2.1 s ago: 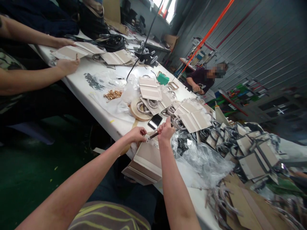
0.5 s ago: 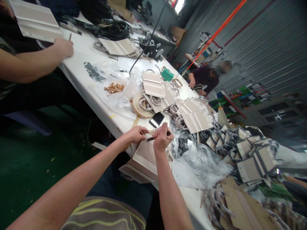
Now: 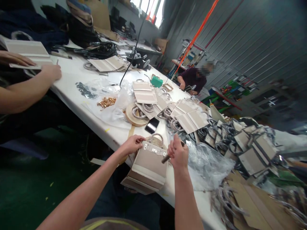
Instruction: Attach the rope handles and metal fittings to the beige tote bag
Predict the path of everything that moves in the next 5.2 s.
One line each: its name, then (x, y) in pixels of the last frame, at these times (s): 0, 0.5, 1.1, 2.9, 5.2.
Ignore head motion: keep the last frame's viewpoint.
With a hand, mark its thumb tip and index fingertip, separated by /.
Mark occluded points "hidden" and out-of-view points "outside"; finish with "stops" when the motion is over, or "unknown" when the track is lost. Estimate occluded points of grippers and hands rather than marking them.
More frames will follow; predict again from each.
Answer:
beige tote bag: (149, 165) (160, 166) (175, 170) (162, 173) (162, 173)
long black hand tool: (172, 153) (191, 172) (195, 180) stops
tan tape strip: (131, 132) (131, 132) (131, 132) (116, 152) (114, 141)
left hand: (142, 146)/(145, 141) (143, 147)/(144, 140) (142, 148)/(143, 140) (108, 177)/(104, 178) unknown
right hand: (174, 134)/(175, 148) (184, 165)/(186, 171) (171, 161)/(169, 154) (125, 187)/(123, 177) (135, 119)/(138, 121)

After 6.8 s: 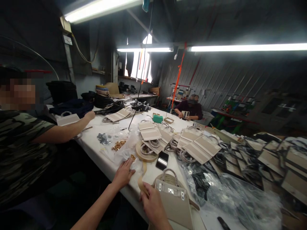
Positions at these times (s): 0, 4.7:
tan tape strip: (141, 181) (137, 172)
roll of tan tape: (146, 151) (138, 147)
left hand: (133, 170)/(133, 158) (138, 170)/(140, 180)
right hand: (139, 191)/(138, 186) (142, 158)/(138, 157)

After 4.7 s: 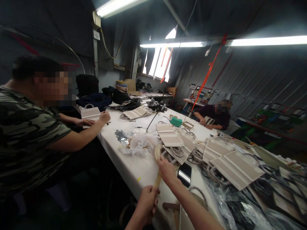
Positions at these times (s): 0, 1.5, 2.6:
tan tape strip: (157, 182) (158, 193) (141, 227)
roll of tan tape: (160, 153) (166, 159) (172, 163)
left hand: (159, 181)/(160, 193) (160, 203)/(163, 209) outside
right hand: (162, 166)/(157, 163) (161, 152)/(161, 154) (157, 182)/(155, 187)

